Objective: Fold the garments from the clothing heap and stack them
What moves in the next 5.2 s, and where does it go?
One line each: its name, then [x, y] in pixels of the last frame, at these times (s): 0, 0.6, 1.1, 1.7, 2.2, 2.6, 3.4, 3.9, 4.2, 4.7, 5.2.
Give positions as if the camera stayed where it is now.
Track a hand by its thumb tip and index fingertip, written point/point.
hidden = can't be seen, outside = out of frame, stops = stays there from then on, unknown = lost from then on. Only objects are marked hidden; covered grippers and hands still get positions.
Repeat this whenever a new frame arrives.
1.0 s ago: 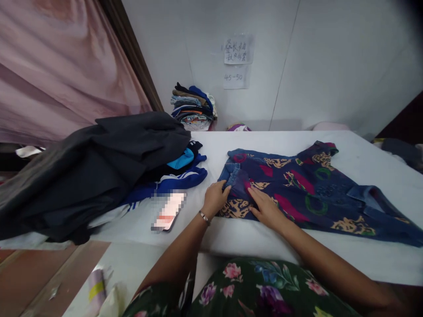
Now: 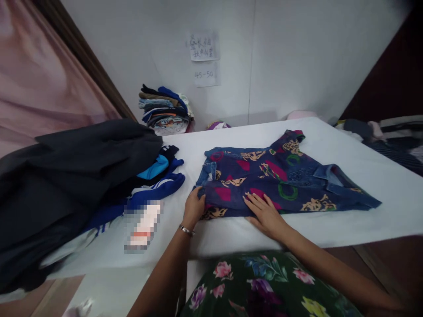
navy patterned shirt with denim collar: [272, 179] [267, 180] [269, 179] [265, 177] [267, 179] [265, 179] [265, 178] [263, 178] [263, 178] [271, 177] [268, 177]
left hand: [204, 194]/[203, 186] [204, 190]/[201, 185] [212, 187]/[208, 183] [247, 185]/[244, 177] [256, 194]/[254, 183] [266, 207]/[268, 192] [273, 197]/[274, 187] [277, 202]/[278, 191] [277, 202]/[278, 191] [272, 194]/[274, 184] [270, 193]/[272, 184]
right hand: [249, 216]/[243, 200] [314, 192]/[309, 187] [306, 188]/[302, 185] [285, 180]/[284, 183] [314, 184]/[306, 183] [345, 204]/[336, 194] [348, 186]/[339, 183] [335, 184]/[326, 184] [339, 178]/[327, 179] [347, 203]/[337, 194] [342, 203]/[332, 195]

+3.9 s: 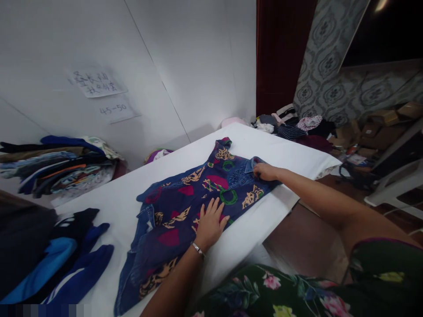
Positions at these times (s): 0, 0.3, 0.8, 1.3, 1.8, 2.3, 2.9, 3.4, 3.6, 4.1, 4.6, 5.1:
left hand: [226, 217]/[225, 204] [227, 217]/[225, 204] [220, 210]/[220, 199] [218, 211]/[219, 200] [208, 221]/[206, 210] [199, 212]/[198, 209] [187, 227]/[184, 217] [178, 241]/[169, 230] [174, 236]/[168, 227] [159, 237]/[149, 233] [160, 239]/[150, 232] [146, 248]/[138, 251]
right hand: [262, 175]/[256, 177] [261, 169]/[255, 173] [269, 189]/[262, 185] [268, 189]/[262, 186] [263, 195]/[255, 192] [246, 186]/[245, 187] [250, 201]/[245, 191] [240, 211]/[232, 197] [235, 217]/[228, 203] [239, 216]/[229, 204] [232, 215]/[225, 204] [180, 225]/[174, 222]

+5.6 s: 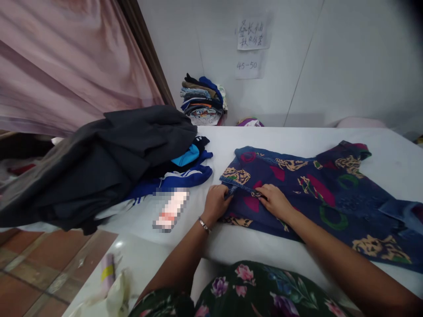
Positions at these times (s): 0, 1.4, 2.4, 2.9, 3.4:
navy patterned shirt with denim collar: [309, 194] [296, 197] [298, 201] [295, 201] [293, 197]
left hand: [231, 196]/[228, 196] [236, 188]/[236, 179] [235, 155]/[234, 157] [233, 152]/[232, 156] [239, 141]/[235, 152]
right hand: [260, 196]/[254, 191] [363, 179]/[364, 181] [344, 164]/[347, 168] [345, 159]/[346, 164] [344, 144]/[345, 154]

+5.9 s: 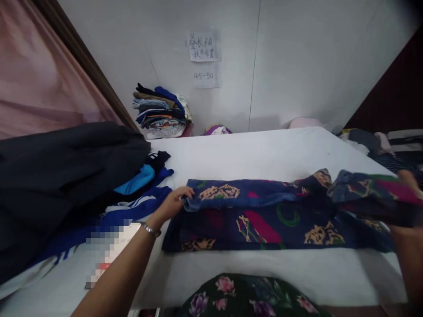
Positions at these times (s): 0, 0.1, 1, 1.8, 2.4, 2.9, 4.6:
navy patterned shirt with denim collar: [271, 214] [273, 213] [260, 214] [257, 212] [260, 215] [271, 215] [258, 215]
left hand: [187, 199]/[190, 198] [185, 210]/[192, 209] [190, 185]/[188, 182] [198, 176]/[194, 176] [221, 205]/[221, 192] [221, 209]/[220, 194] unknown

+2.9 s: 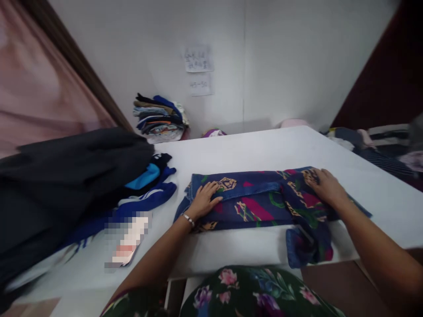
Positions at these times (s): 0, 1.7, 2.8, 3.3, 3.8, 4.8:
navy patterned shirt with denim collar: [263, 199] [251, 199] [261, 197] [257, 198] [262, 198] [257, 197]
right hand: [307, 179]/[311, 169] [324, 228]/[324, 218] [302, 211]/[303, 195] [301, 189]/[296, 183] [300, 182]/[296, 178] [297, 167]/[298, 163]

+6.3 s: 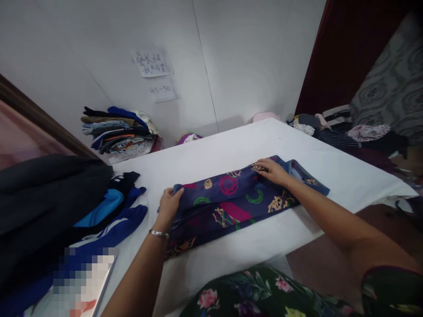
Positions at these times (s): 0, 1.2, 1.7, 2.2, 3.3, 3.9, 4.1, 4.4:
left hand: [185, 188]/[179, 190] [187, 201]/[182, 200] [192, 191]/[184, 183] [188, 188]/[185, 189] [201, 192]/[199, 184] [210, 198]/[212, 193] [198, 204]/[202, 196] [187, 200]/[191, 196]
right hand: [260, 170]/[255, 164] [265, 165]/[266, 162] [270, 166]/[269, 161] [271, 164]/[273, 163] [261, 170]/[256, 167] [251, 192]/[246, 189] stops

